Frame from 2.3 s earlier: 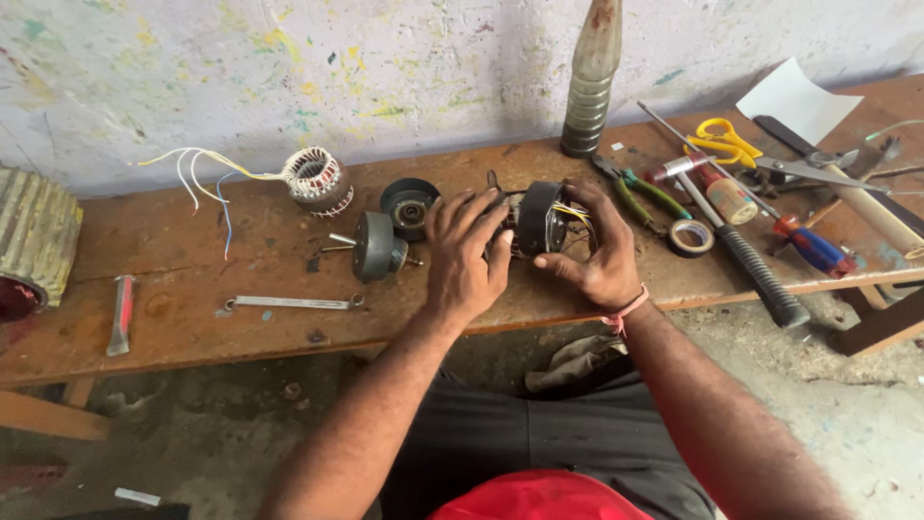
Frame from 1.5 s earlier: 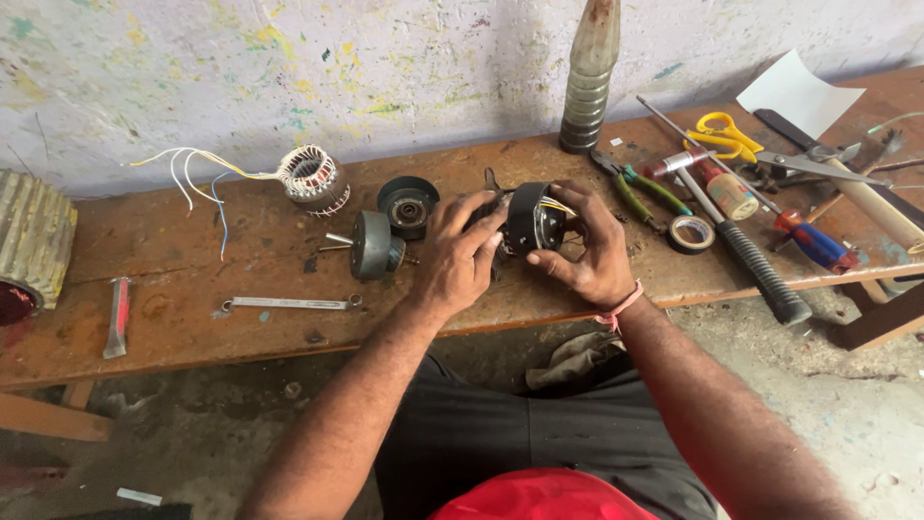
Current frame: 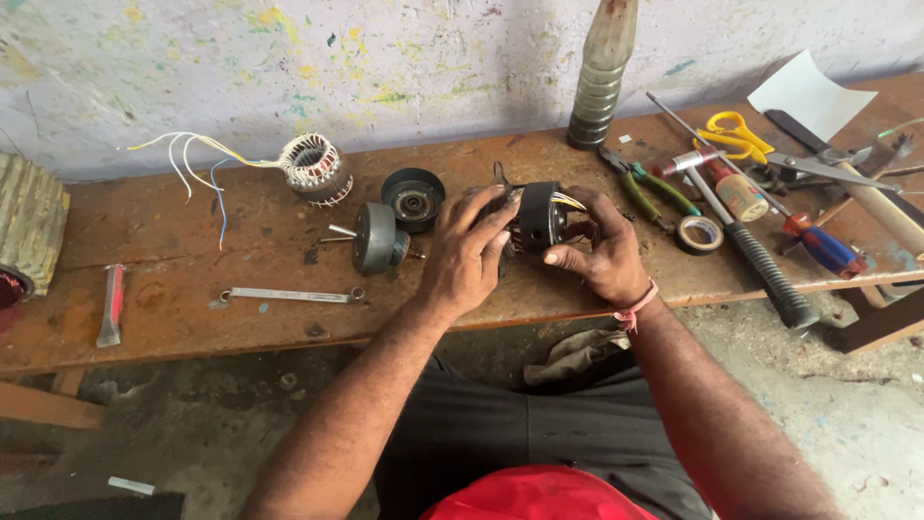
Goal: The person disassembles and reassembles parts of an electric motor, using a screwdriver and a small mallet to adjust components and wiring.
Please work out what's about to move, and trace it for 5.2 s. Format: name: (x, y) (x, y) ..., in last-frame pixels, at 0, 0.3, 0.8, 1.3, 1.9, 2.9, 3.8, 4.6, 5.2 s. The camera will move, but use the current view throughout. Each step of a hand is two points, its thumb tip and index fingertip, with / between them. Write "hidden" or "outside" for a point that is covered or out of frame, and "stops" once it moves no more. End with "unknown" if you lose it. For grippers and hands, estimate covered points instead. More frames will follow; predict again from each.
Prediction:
electric motor body with mounting flange: (505, 220) (487, 215) (489, 212) (493, 211) (492, 212) (492, 216) (496, 231) (495, 234) (501, 237)
left hand: (503, 236)/(516, 203) (492, 224)/(453, 167) (505, 220)/(471, 183) (504, 225)/(472, 182) (510, 231)/(473, 183) (510, 231)/(475, 183) (512, 206)/(495, 183) (519, 210)/(479, 159) (519, 216)/(519, 192)
right hand: (549, 259)/(563, 189) (535, 264)/(560, 186) (537, 265)/(558, 182) (542, 259)/(568, 182) (542, 258)/(574, 173) (550, 259)/(560, 178) (546, 262)/(566, 183) (566, 202)/(564, 199) (563, 186)/(572, 186)

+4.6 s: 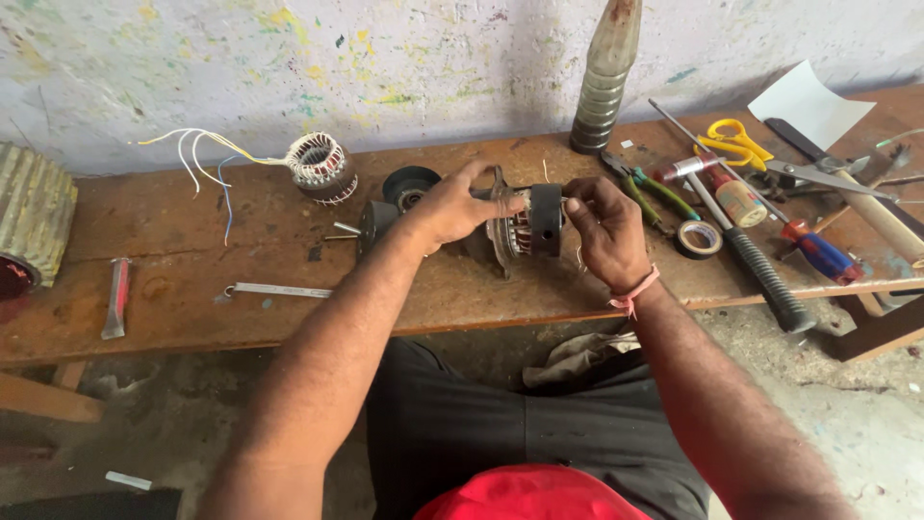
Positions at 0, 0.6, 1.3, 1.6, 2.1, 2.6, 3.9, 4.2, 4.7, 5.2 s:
left hand: (523, 208)/(484, 158) (523, 215)/(523, 191) (526, 208)/(524, 192) (516, 198)/(520, 190) (515, 198)/(520, 190) (515, 199)/(520, 189) (520, 200)/(526, 191) (514, 186)/(526, 177) (515, 187)/(525, 162) (518, 195)/(514, 155)
right hand: (569, 201)/(568, 198) (566, 185)/(576, 185) (553, 261)/(555, 181) (544, 262)/(552, 181) (543, 273)/(542, 186) (552, 272)/(538, 192) (541, 270)/(545, 181) (539, 265)/(548, 173) (546, 264)/(554, 175) (544, 262)/(570, 170)

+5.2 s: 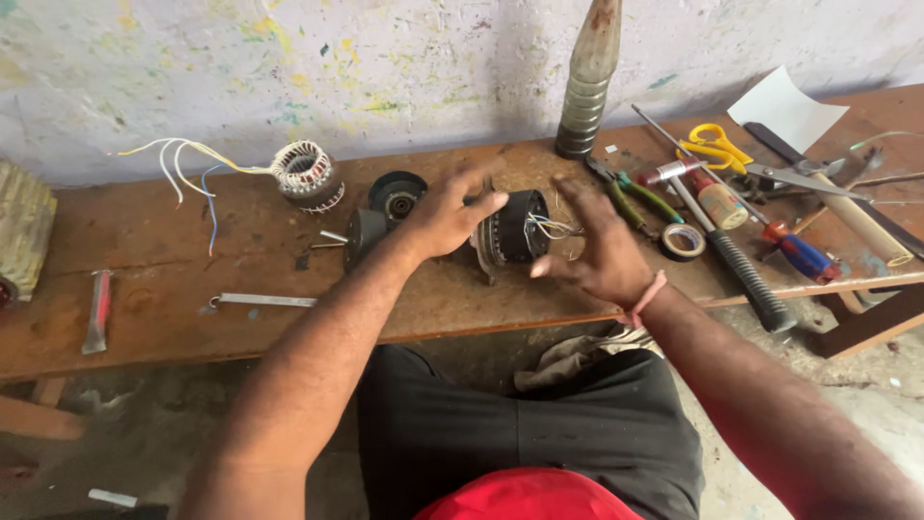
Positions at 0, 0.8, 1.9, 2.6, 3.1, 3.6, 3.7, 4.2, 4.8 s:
left hand: (507, 202)/(502, 162) (514, 276)/(529, 186) (535, 282)/(528, 172) (515, 279)/(522, 190) (519, 210)/(491, 146) (491, 212)/(486, 187) (491, 212)/(490, 190) (491, 210)/(497, 197) (493, 209)/(495, 189)
right hand: (533, 268)/(558, 177) (551, 224)/(558, 223) (552, 218)/(557, 234) (565, 216)/(569, 212) (535, 281)/(536, 186) (530, 278)/(525, 191) (531, 279)/(528, 190) (525, 276)/(521, 190) (522, 271)/(532, 181)

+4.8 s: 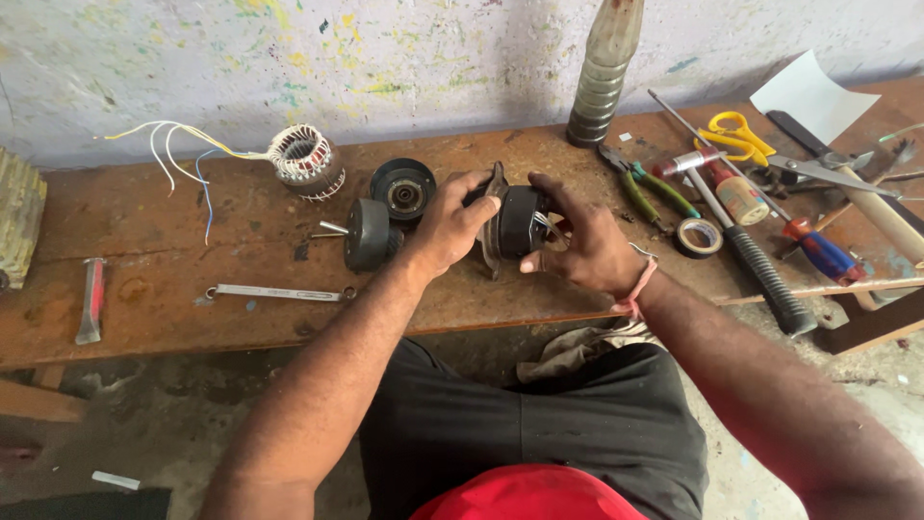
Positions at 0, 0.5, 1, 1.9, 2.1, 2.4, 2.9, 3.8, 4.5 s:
electric motor body with mounting flange: (489, 230) (483, 226) (483, 210) (498, 199) (501, 199) (509, 197) (516, 190) (512, 192) (505, 197)
left hand: (495, 202)/(496, 180) (486, 200)/(496, 177) (497, 197)/(457, 172) (535, 240)/(494, 175) (528, 228)/(487, 173) (504, 189)/(504, 175) (502, 162)/(507, 165) (541, 223)/(498, 180) (537, 230)/(493, 187)
right hand: (524, 268)/(536, 173) (517, 265)/(526, 170) (512, 257)/(545, 190) (524, 273)/(550, 191) (510, 282)/(549, 190) (514, 266)/(555, 183) (504, 273)/(561, 176) (503, 261)/(561, 177) (505, 266)/(569, 179)

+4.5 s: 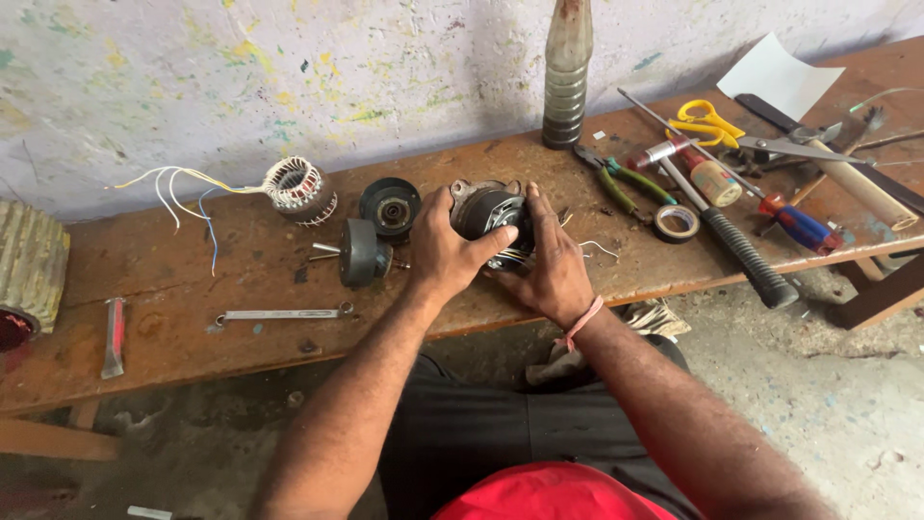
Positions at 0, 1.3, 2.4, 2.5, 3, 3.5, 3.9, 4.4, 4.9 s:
electric motor body with mounting flange: (479, 207) (483, 261) (504, 222) (500, 222) (506, 216) (501, 210) (504, 203) (501, 210) (486, 219)
black motor end cover with wires: (501, 227) (478, 224) (505, 255) (501, 255) (510, 252) (507, 246) (505, 240) (503, 239) (511, 227)
left hand: (512, 234)/(470, 198) (495, 304)/(448, 204) (510, 278)/(492, 196) (506, 278)/(490, 197) (507, 289)/(489, 182) (510, 266)/(489, 181) (509, 230)/(487, 178) (496, 185)/(494, 186) (477, 188)/(452, 197)
right hand: (487, 271)/(537, 184) (509, 296)/(479, 200) (529, 279)/(503, 198) (522, 278)/(497, 193) (501, 162)/(507, 139) (507, 151)/(515, 177) (514, 159)/(522, 186) (502, 165)/(524, 189) (570, 240)/(586, 219)

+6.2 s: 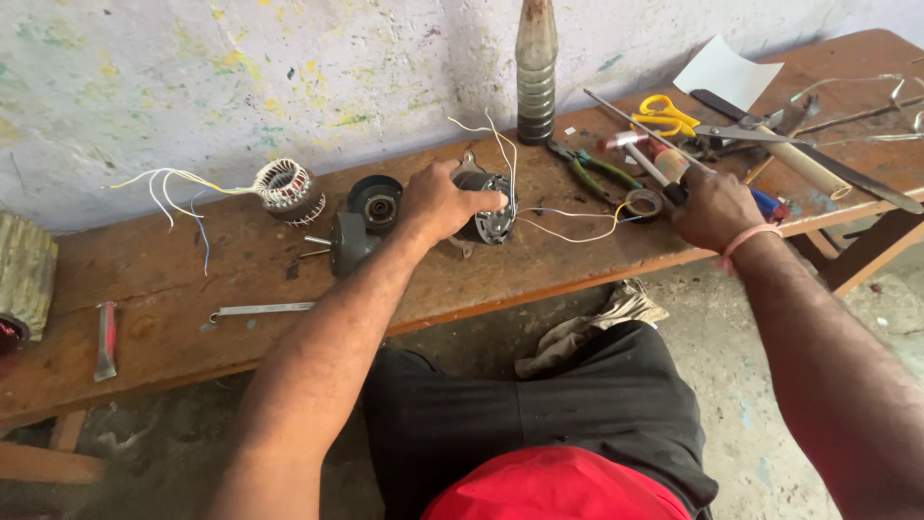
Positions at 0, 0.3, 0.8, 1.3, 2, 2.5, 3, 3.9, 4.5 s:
electric motor body with mounting flange: (474, 194) (463, 187) (462, 188) (452, 198) (437, 191) (479, 200) (489, 204) (498, 213) (486, 199)
black motor end cover with wires: (494, 211) (486, 208) (488, 206) (477, 215) (466, 210) (439, 205) (444, 206) (458, 217) (478, 228)
small red-headed mallet with black grip: (673, 192) (650, 206) (561, 280) (564, 280) (649, 193) stops
left hand: (500, 203)/(470, 185) (492, 199)/(468, 182) (495, 196)/(468, 178) (484, 206)/(459, 185) (466, 201)/(450, 179) (411, 197)/(437, 174) (406, 201)/(468, 184) (419, 214)/(465, 195) (456, 228)/(465, 183)
right hand: (679, 207)/(689, 186) (644, 216)/(645, 219) (551, 289)/(548, 280) (560, 287)/(551, 277) (660, 210)/(663, 192) (512, 212)/(507, 204) (528, 190)/(531, 230) (532, 196)/(526, 188) (502, 234)/(498, 188)

